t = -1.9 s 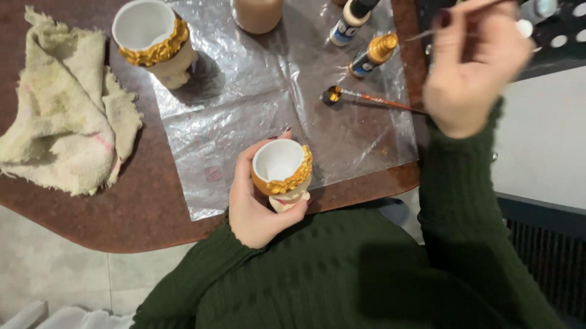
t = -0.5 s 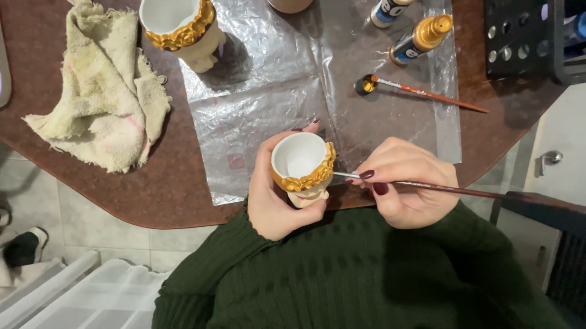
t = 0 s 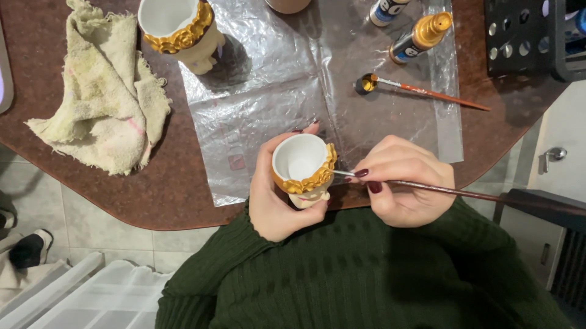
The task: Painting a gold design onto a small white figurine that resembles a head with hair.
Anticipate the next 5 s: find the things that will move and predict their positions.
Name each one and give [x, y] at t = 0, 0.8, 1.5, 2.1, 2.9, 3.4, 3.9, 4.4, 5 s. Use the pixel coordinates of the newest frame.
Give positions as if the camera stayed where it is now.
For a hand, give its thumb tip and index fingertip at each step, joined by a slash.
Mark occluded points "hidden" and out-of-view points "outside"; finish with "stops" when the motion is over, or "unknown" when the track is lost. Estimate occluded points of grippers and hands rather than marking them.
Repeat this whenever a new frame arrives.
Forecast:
small head-shaped figurine pot with brown hair and gold crown: [304, 168] [299, 175] [299, 174] [299, 177] [300, 177] [301, 178] [301, 178] [298, 172] [309, 189]
long dark brown paintbrush: [458, 193] [447, 222] [452, 212] [451, 212] [452, 209] [454, 204] [452, 210] [482, 194] outside
left hand: [326, 200]/[298, 136] [328, 191]/[278, 144] [326, 192]/[279, 144] [330, 193]/[279, 147] [330, 194]/[282, 147] [330, 194]/[281, 147] [330, 195]/[281, 148] [326, 194]/[282, 143] [309, 226]/[329, 163]
right hand: [368, 175]/[369, 171] [371, 187]/[380, 186] [380, 184]/[386, 182] [371, 198]/[378, 190] [374, 192]/[378, 187] [382, 193]/[385, 186] [375, 199]/[381, 190] [420, 172]/[430, 170] outside/[477, 2]

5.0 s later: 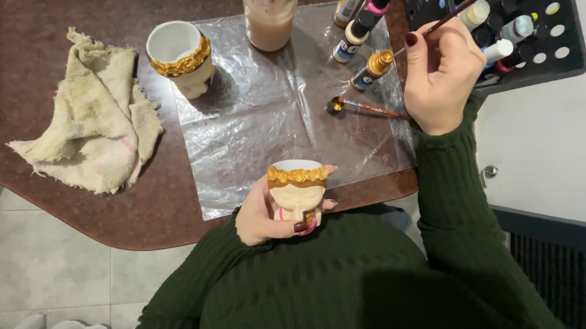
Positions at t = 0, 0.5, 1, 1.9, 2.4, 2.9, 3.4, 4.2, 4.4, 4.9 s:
small head-shaped figurine pot with brown hair and gold crown: [298, 192] [296, 190] [299, 184] [299, 183] [299, 183] [299, 184] [299, 184] [292, 175] stops
long dark brown paintbrush: [451, 16] [450, 16] [425, 125] [414, 139] [415, 137] [414, 145] [417, 148] [385, 223] [385, 223] [391, 217]
left hand: [299, 224]/[314, 170] [299, 220]/[312, 166] [305, 210]/[311, 162] [306, 207]/[309, 161] [307, 209]/[309, 161] [307, 209]/[309, 161] [311, 210]/[311, 163] [309, 204]/[293, 154] stops
right hand: [415, 34]/[422, 45] [408, 37]/[412, 39] [374, 143]/[377, 143] [340, 154]/[343, 147] [339, 153]/[343, 147] [336, 157]/[339, 151] [340, 153]/[344, 151] [324, 177]/[331, 173] [323, 182]/[331, 177] [323, 186]/[331, 177]

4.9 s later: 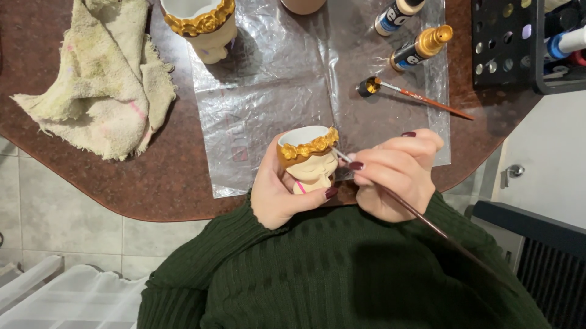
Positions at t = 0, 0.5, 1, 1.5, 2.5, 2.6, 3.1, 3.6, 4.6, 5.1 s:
small head-shaped figurine pot with brown hair and gold crown: [309, 159] [309, 160] [311, 183] [313, 190] [315, 180] stops
long dark brown paintbrush: [419, 216] [433, 213] [460, 238] [473, 216] [460, 165] [460, 160] [461, 161] [452, 225] [441, 238] [441, 239]
left hand: [325, 194]/[311, 136] [325, 195]/[311, 137] [337, 202]/[295, 147] [331, 195]/[290, 164] [309, 171]/[287, 164] [310, 172]/[288, 164] [303, 169]/[288, 165] [316, 171]/[288, 162] [318, 175]/[286, 166] [304, 169]/[287, 163]
right hand: [345, 174]/[355, 166] [347, 175]/[356, 167] [409, 225]/[409, 204] [406, 204]/[418, 194] [392, 170]/[398, 160] [388, 167]/[394, 158] [388, 167]/[395, 158] [380, 200]/[393, 181] [367, 204]/[379, 187] [365, 205]/[379, 189]

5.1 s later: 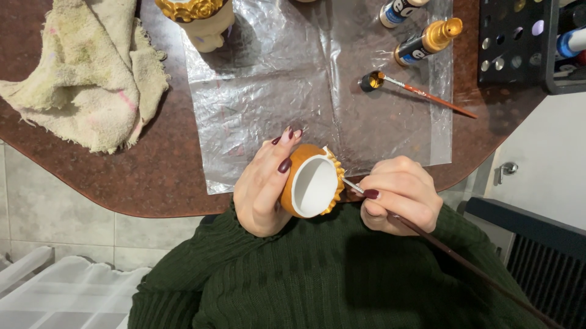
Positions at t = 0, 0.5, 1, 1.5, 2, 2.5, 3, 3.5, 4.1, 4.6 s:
small head-shaped figurine pot with brown hair and gold crown: [311, 181] [313, 182] [319, 183] [320, 184] [323, 182] [316, 176] stops
long dark brown paintbrush: [441, 247] [448, 242] outside outside [553, 136] [433, 248] [430, 246] [431, 246] [439, 246] [440, 244]
left hand: [299, 168]/[281, 163] [300, 167]/[283, 164] [312, 171]/[293, 166] [311, 170]/[294, 165] [312, 168]/[297, 162] [315, 164]/[286, 159] [319, 171]/[288, 159] [320, 172]/[288, 161] [318, 170]/[288, 161] [311, 164]/[289, 157]
right hand: [364, 208]/[377, 192] [368, 213]/[380, 194] [512, 1]/[507, 12] outside/[493, 1] [496, 120]/[497, 123] [360, 201]/[376, 184] [356, 198]/[375, 183] [355, 200]/[372, 183] [360, 202]/[375, 184] [361, 202]/[377, 184]

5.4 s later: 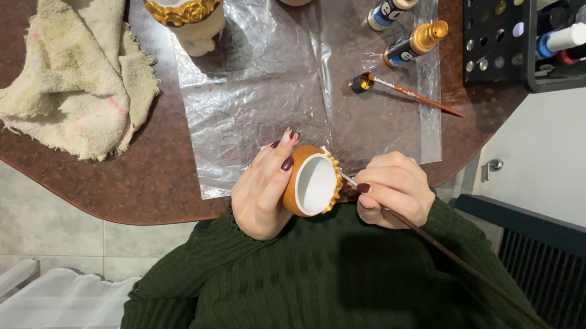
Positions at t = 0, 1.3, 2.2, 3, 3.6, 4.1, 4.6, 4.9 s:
long dark brown paintbrush: [433, 242] [431, 240] [431, 240] [453, 140] [452, 139] [451, 147] [453, 158] [454, 161]
right hand: [355, 201]/[368, 183] [357, 203]/[369, 184] [355, 205]/[366, 189] [385, 164]/[386, 158] [376, 162]/[376, 157] [375, 164]/[377, 159] [376, 166]/[379, 161] [380, 171]/[383, 165]

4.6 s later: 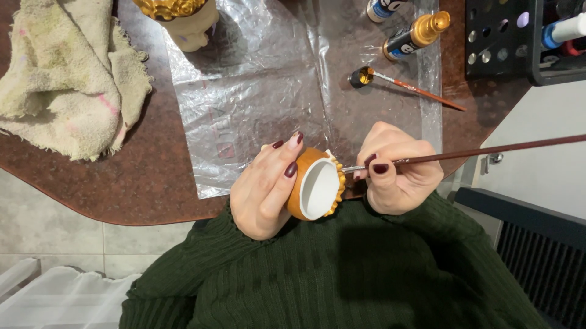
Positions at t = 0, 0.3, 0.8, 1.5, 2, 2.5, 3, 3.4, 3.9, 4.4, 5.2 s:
long dark brown paintbrush: [460, 154] [461, 158] [461, 158] outside outside outside [470, 135] [474, 138] stops
left hand: [303, 170]/[290, 163] [303, 171]/[290, 164] [304, 172]/[291, 164] [310, 171]/[287, 162] [321, 175]/[291, 162] [319, 173]/[289, 162] [313, 164]/[283, 159] [317, 172]/[285, 163] stops
right hand: [379, 163]/[382, 157] [383, 168]/[386, 161] [380, 165]/[384, 159] [553, 82]/[548, 87] outside [551, 71]/[561, 64] [390, 150]/[387, 145] [392, 150]/[392, 144] stops

